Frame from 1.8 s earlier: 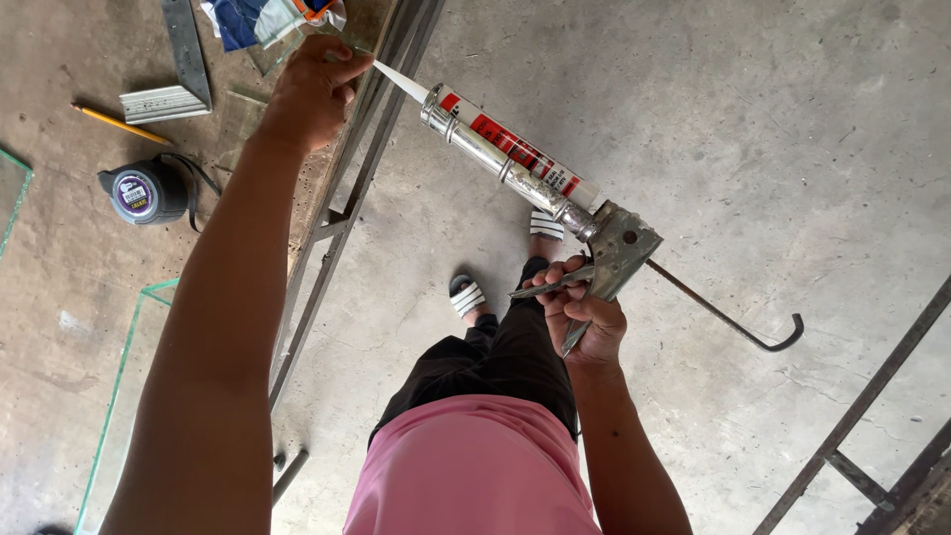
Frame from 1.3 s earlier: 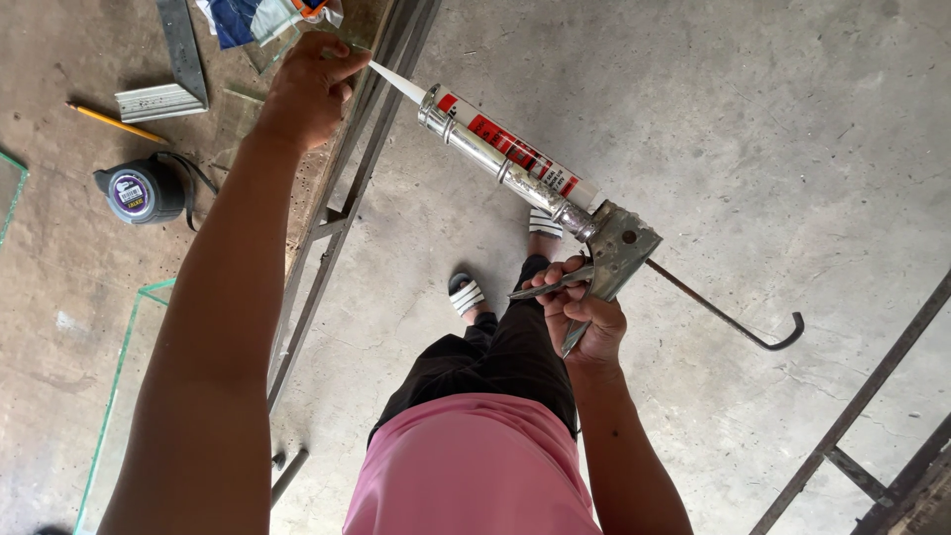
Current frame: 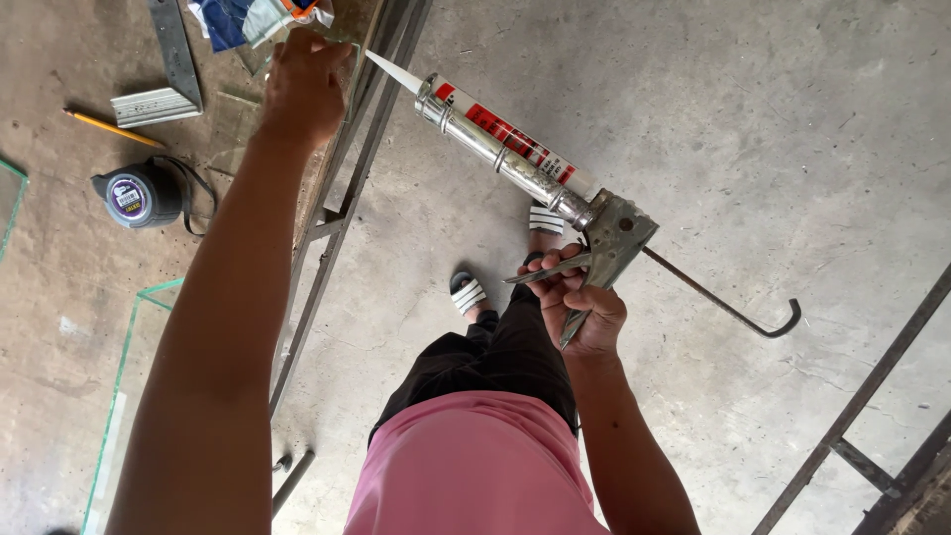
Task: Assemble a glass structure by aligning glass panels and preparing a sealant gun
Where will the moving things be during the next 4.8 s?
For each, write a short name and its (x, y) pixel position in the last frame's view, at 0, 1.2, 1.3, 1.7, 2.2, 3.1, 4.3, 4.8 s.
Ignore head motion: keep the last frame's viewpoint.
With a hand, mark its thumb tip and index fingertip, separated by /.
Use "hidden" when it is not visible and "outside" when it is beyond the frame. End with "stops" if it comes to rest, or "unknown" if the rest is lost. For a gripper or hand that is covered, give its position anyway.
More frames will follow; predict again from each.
metal caulking gun with sealant tube: (530, 168) (589, 166) (584, 158) (567, 175) (605, 185) (537, 187) (530, 179) (518, 171)
gray tape measure with strap: (134, 196) (134, 196) (134, 196) (115, 193) (265, 93) (267, 63) (273, 48) (288, 49)
small rectangular glass pane: (334, 52) (330, 71) (330, 71) (330, 71) (330, 71) (330, 71) (330, 71) (330, 56)
left hand: (325, 82)/(347, 45) (169, 135)/(117, 89) (181, 172)/(117, 126) (177, 195)/(129, 150) (260, 112)/(312, 87) (342, 118)/(315, 53) (327, 114)/(333, 71) (339, 105)/(353, 59)
right hand: (571, 302)/(568, 254) (631, 318)/(627, 269) (630, 315)/(629, 265) (613, 321)/(607, 274) (639, 336)/(635, 287) (572, 322)/(573, 271) (558, 312)/(562, 262) (552, 308)/(546, 265)

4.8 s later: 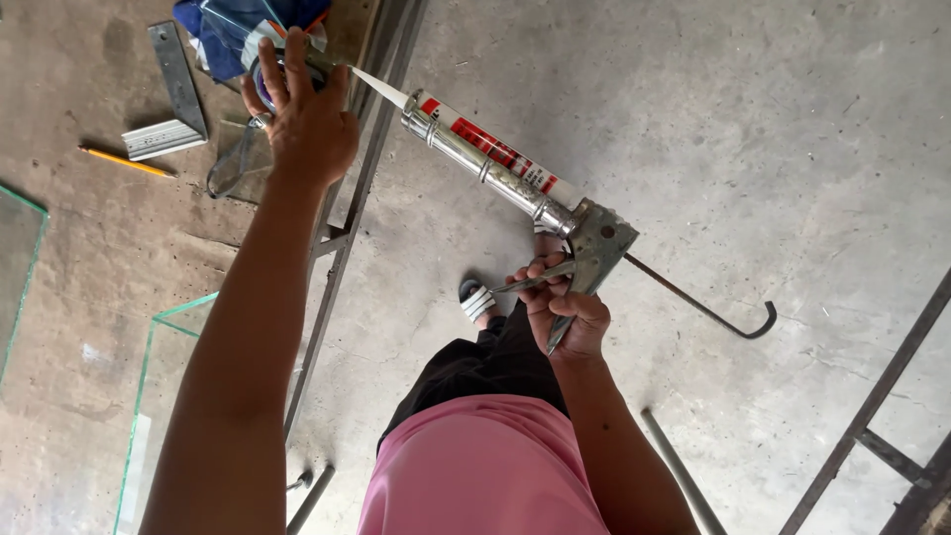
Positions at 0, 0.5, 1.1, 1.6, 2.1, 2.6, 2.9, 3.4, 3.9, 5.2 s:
metal caulking gun with sealant tube: (514, 175) (517, 181) (516, 180) (513, 181) (513, 187) (511, 196) (510, 200) (506, 209) (501, 220) (490, 245)
small rectangular glass pane: (327, 77) (327, 77) (329, 80) (328, 80) (330, 84) (331, 85) (332, 85) (333, 84) (332, 87) (325, 101)
left hand: (338, 124)/(350, 79) (338, 115)/(356, 74) (339, 118)/(359, 76) (333, 115)/(358, 78) (335, 121)/(358, 82) (336, 127)/(357, 89) (335, 126)/(356, 90) (333, 132)/(356, 100) (328, 140)/(356, 109) (318, 172)/(346, 144)
right hand: (556, 308)/(548, 266) (562, 313)/(554, 267) (556, 312)/(549, 271) (555, 315)/(549, 271) (558, 321)/(552, 276) (551, 328)/(547, 285) (548, 333)/(544, 290) (542, 342)/(538, 299) (537, 351)/(530, 309) (529, 375)/(525, 334)

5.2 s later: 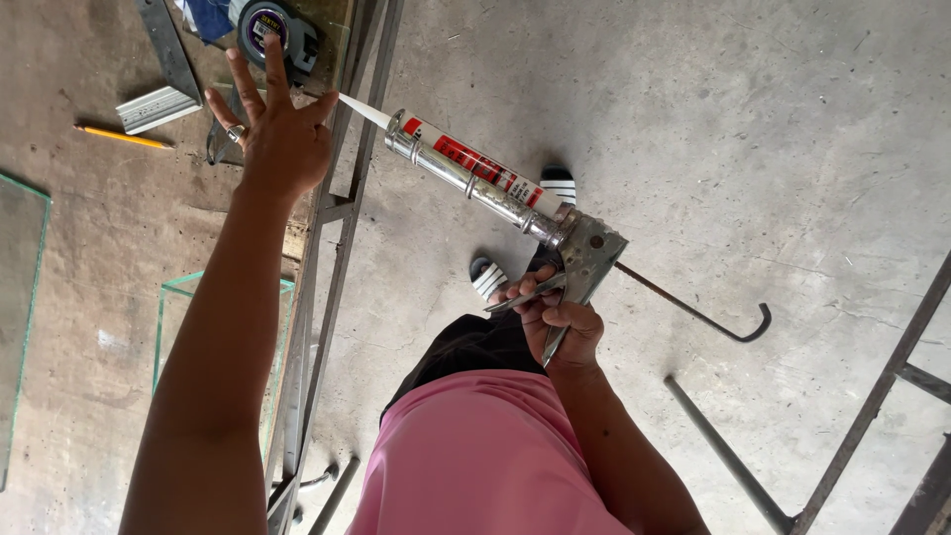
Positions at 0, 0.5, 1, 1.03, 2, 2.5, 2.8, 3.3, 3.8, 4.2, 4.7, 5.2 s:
metal caulking gun with sealant tube: (499, 186) (498, 192) (525, 212) (533, 215) (616, 41) outside outside outside outside outside (606, 27) (539, 116)
gray tape measure with strap: (273, 36) (275, 35) (275, 35) (275, 35) (274, 68) (230, 115) (204, 110) (204, 110) (204, 110) (209, 108) (280, 58) (272, 44)
small rectangular glass pane: (316, 55) (321, 57) (321, 57) (321, 57) (321, 57) (321, 57) (326, 52) (336, 60) (315, 51) (317, 53) (317, 53) (324, 30)
left hand: (315, 130)/(341, 100) (317, 139)/(340, 107) (331, 186)/(330, 134) (333, 188)/(327, 136) (271, 99)/outside (238, 126)/(259, 28) (328, 80)/outside (359, 72)/(297, 3) (331, 48)/(253, 17) (257, 131)/(170, 77) (312, 101)/(247, 4) (326, 83)/(327, 43)
right hand: (550, 318)/(544, 275) (550, 321)/(542, 280) (582, 337)/(573, 292) (587, 339)/(578, 293) (695, 174)/(675, 128) (686, 119)/(661, 73) (703, 122)/(684, 73) (708, 96)/(691, 42) (697, 94)/(677, 42) (694, 110)/(681, 56) (688, 170)/(668, 118) (606, 263)/(591, 215)

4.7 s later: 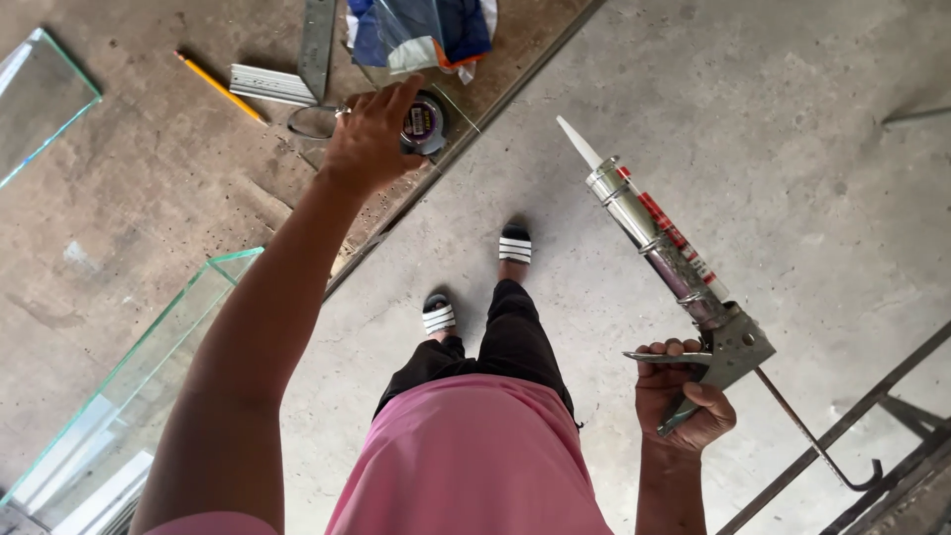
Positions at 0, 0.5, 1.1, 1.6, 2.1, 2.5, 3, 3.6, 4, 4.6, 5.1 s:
metal caulking gun with sealant tube: (678, 260) (605, 299) (574, 306) (567, 303) (565, 305) (565, 305) (564, 307) (558, 314) (552, 319) (543, 326) (530, 337)
gray tape measure with strap: (419, 123) (423, 115) hidden hidden hidden hidden hidden (452, 126) (439, 129) (432, 136) (421, 117)
small rectangular glass pane: (447, 122) (460, 114) hidden hidden hidden hidden hidden hidden (456, 137) (450, 144) (450, 130)
left hand: (422, 165)/(419, 73) (446, 163)/(464, 135) (459, 148)/(474, 127) (460, 145)/(479, 127) (460, 145)/(485, 123) (458, 141)/(482, 124) (458, 148)/(480, 127) (447, 156)/(467, 139) (439, 167)/(460, 146) (428, 178)/(450, 161) (405, 197)/(432, 187)
right hand: (688, 390)/(690, 346) (600, 419)/(607, 380) (558, 411)/(566, 382) (551, 414)/(563, 378) (548, 414)/(558, 382) (548, 415)/(558, 382) (548, 416)/(557, 386) (544, 420)/(553, 390) (540, 425)/(548, 394) (535, 433)/(543, 401) (540, 448)/(544, 410)

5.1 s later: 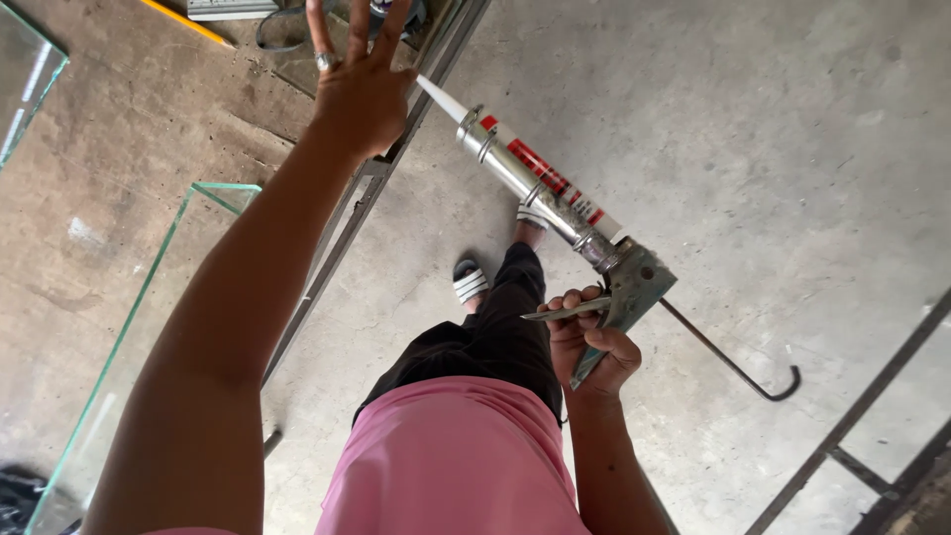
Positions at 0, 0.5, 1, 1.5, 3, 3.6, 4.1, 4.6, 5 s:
metal caulking gun with sealant tube: (557, 196) outside outside outside stops
gray tape measure with strap: (394, 15) (394, 15) outside outside (287, 19) stops
small rectangular glass pane: (425, 30) (425, 30) (425, 30) (425, 30) (445, 8) (463, 11) (430, 27) (246, 283) (97, 502)
left hand: (392, 95)/(420, 80) (372, 159)/(351, 106) outside outside (457, 28)/outside (462, 12)/outside (400, 15)/(337, 3) (165, 334)/(168, 214) (87, 527)/(68, 426)
right hand: (594, 338)/(590, 295) (733, 87)/(721, 28) outside outside (510, 15)/(483, 8) outside outside (344, 298)/(326, 254) (128, 534)/(114, 505)

